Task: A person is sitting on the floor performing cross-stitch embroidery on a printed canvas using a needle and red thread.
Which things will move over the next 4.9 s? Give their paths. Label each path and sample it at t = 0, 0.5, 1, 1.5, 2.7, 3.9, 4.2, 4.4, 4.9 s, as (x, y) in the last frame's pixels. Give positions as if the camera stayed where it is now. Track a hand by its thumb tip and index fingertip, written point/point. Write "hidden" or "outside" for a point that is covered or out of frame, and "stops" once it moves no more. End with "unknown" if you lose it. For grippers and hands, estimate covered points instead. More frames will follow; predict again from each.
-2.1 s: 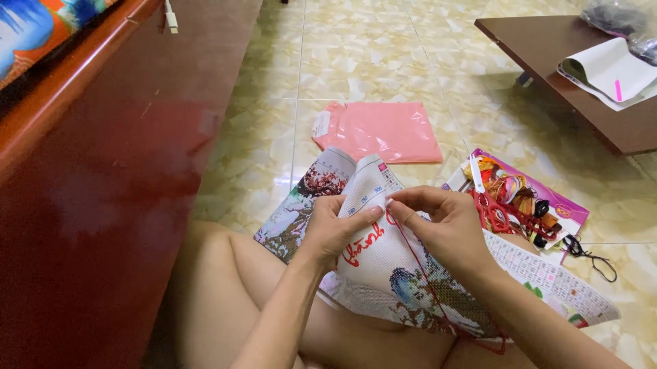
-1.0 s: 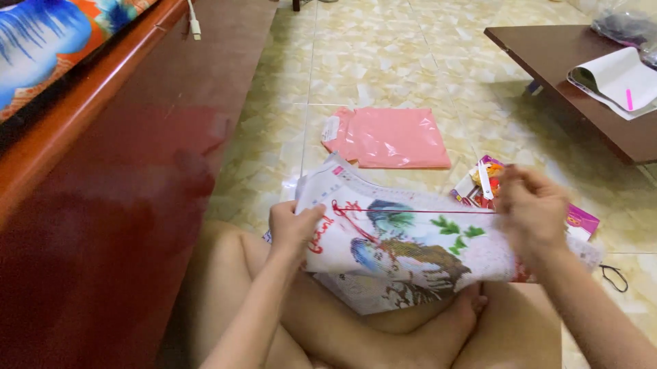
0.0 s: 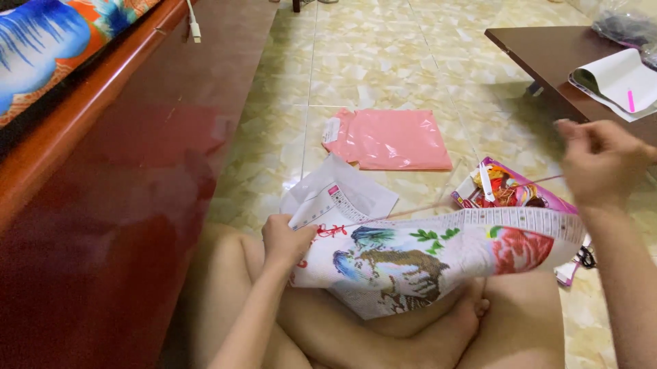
printed cross-stitch canvas: (385, 261) (402, 268) (401, 277) (401, 275) (401, 288) stops
needle with red thread: (558, 128) (498, 152) (396, 247) (399, 198) (403, 235) stops
left hand: (311, 231)/(303, 233) (351, 219)/(352, 221) (379, 214)/(370, 217) (379, 211)/(375, 219) (392, 225)/(385, 233) (395, 223)/(386, 231) (396, 222)/(386, 230) (396, 222)/(387, 232) (397, 227)/(390, 225)
right hand: (571, 120)/(575, 132) (507, 152)/(496, 155) (402, 256)/(411, 255) (403, 201)/(406, 209) (412, 233)/(410, 235) (415, 237)/(409, 244) (414, 238)/(414, 246) stops

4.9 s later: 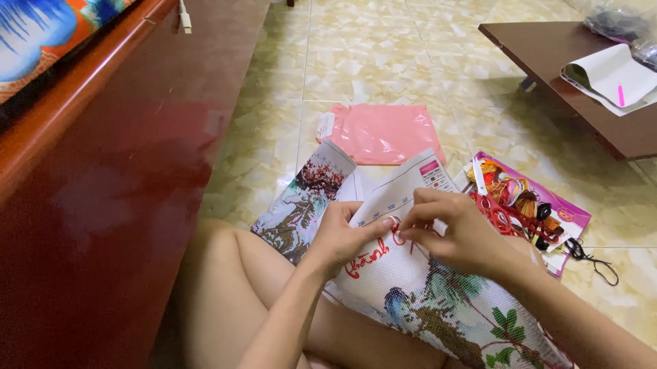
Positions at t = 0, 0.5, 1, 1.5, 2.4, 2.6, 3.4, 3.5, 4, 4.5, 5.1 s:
needle with red thread: (397, 232) (401, 233) (401, 234) (398, 233) (399, 233) (394, 229) (396, 232) (396, 233) (402, 225) (386, 225) (373, 203)
left hand: (392, 223)/(384, 221) (395, 226)/(391, 218) (394, 225)/(390, 218) (393, 225)/(387, 219) (381, 221)/(378, 223) (382, 220)/(378, 222) (378, 219)/(374, 225) (379, 222)/(376, 227) (376, 216)/(372, 222) (381, 220)/(368, 221) (373, 192)/(383, 201)
right hand: (406, 236)/(410, 238) (399, 240)/(397, 239) (396, 241)/(395, 239) (394, 240)/(395, 240) (400, 236)/(403, 238) (395, 229)/(399, 237) (403, 235)/(404, 238) (402, 236)/(404, 243) (406, 236)/(403, 228) (380, 226)/(389, 227) (373, 205)/(366, 205)

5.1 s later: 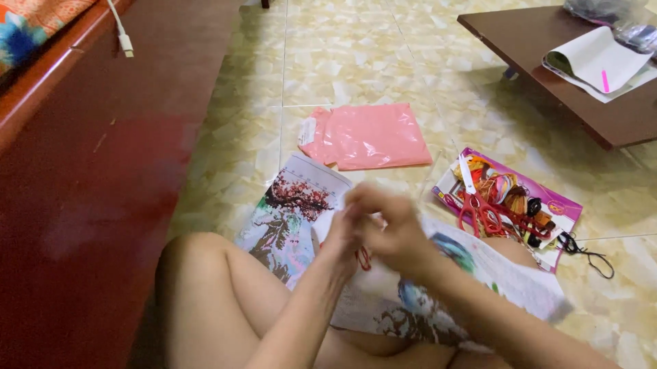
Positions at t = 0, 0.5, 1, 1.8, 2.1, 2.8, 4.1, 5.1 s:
printed cross-stitch canvas: (390, 285) (346, 223) (390, 252) (382, 267) (379, 278) (382, 285) stops
needle with red thread: (351, 217) (592, 200) (420, 172) (432, 202) (434, 185) (383, 221) (382, 226) (380, 228)
left hand: (359, 201)/(370, 209) (264, 192)/(266, 191) (357, 215)/(344, 204) (357, 213)/(360, 233) (348, 218)/(353, 231) (375, 236)/(366, 230) (376, 243)/(368, 232) (372, 222)/(365, 231)
right hand: (352, 219)/(344, 220) (598, 197)/(600, 206) (412, 180)/(422, 173) (435, 200)/(460, 208) (437, 189)/(438, 192) (390, 216)/(387, 220) (392, 219)/(386, 226) (393, 227)/(386, 232)

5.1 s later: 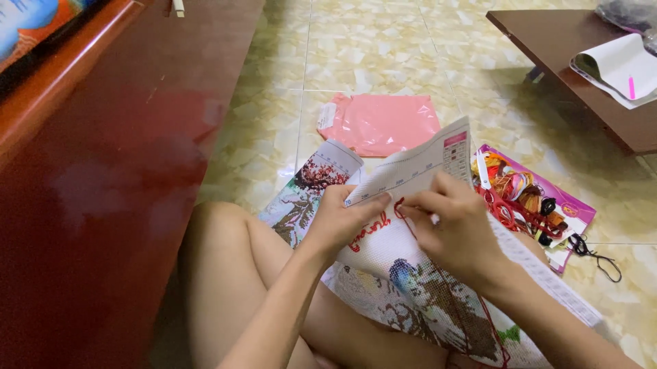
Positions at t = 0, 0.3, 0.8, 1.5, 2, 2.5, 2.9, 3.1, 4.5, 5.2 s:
printed cross-stitch canvas: (402, 262) (403, 263) (404, 267) (402, 263) (407, 263) (408, 262) (408, 263) (408, 263) (411, 275) (412, 277)
needle with red thread: (399, 207) (420, 202) (402, 236) (422, 200) (415, 204) (414, 204) (412, 206) (412, 207) (416, 216) (417, 215)
left hand: (392, 201)/(383, 210) (388, 196)/(381, 208) (392, 198)/(383, 212) (384, 194)/(377, 207) (392, 192)/(383, 206) (394, 192)/(386, 205) (396, 194)/(387, 205) (398, 196)/(390, 207) (404, 227)/(397, 212) (406, 230)/(400, 213)
right hand: (413, 207)/(406, 211) (427, 207)/(423, 208) (404, 250)/(407, 259) (429, 199)/(422, 209) (424, 210)/(413, 213) (424, 210)/(417, 217) (420, 213)/(413, 218) (419, 216)/(416, 222) (423, 212)/(416, 215) (426, 210)/(420, 217)

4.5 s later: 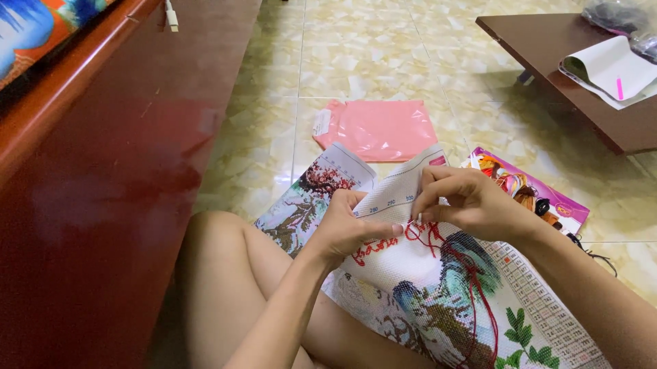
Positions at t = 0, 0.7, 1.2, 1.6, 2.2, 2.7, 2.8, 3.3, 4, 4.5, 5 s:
right hand: (420, 215)/(414, 219) (423, 214)/(417, 221) (416, 224)/(413, 227) (414, 229)/(411, 229) (412, 231)/(410, 230) (411, 234)/(411, 232) (412, 234)/(413, 231) (413, 235)/(412, 231) (415, 233)/(413, 231) (413, 234)/(409, 232) (410, 233)/(406, 226)

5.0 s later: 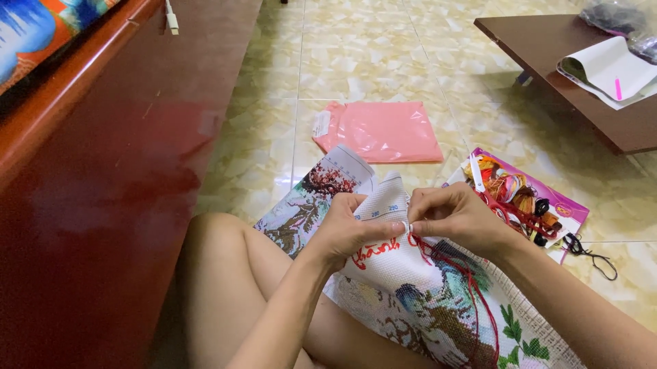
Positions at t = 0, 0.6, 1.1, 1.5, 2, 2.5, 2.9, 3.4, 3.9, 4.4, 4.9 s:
printed cross-stitch canvas: (409, 283) (404, 276) (396, 267) (401, 254) (374, 233) (388, 242) (400, 259) (404, 268) stops
needle with red thread: (410, 227) (396, 226) (386, 201) (536, 172) (615, 158) (492, 190) (406, 229) (413, 215) (401, 217) (441, 170) (399, 211)
left hand: (403, 231)/(394, 216) (391, 223)/(383, 212) (369, 215)/(361, 209) (360, 204)/(355, 191) (295, 201)/(292, 199) (323, 197)/(321, 195) (372, 202)/(360, 199) (404, 225)/(384, 210) (388, 200)/(375, 208) stops
right hand: (409, 233)/(406, 226) (398, 234)/(395, 230) (398, 193)/(389, 199) (549, 165)/(544, 164) (636, 122)/(631, 142) (493, 196)/(491, 192) (407, 235)/(412, 245) (415, 213)/(416, 229) (407, 224)/(405, 214) (442, 175)/(439, 174) (404, 211)/(403, 215)

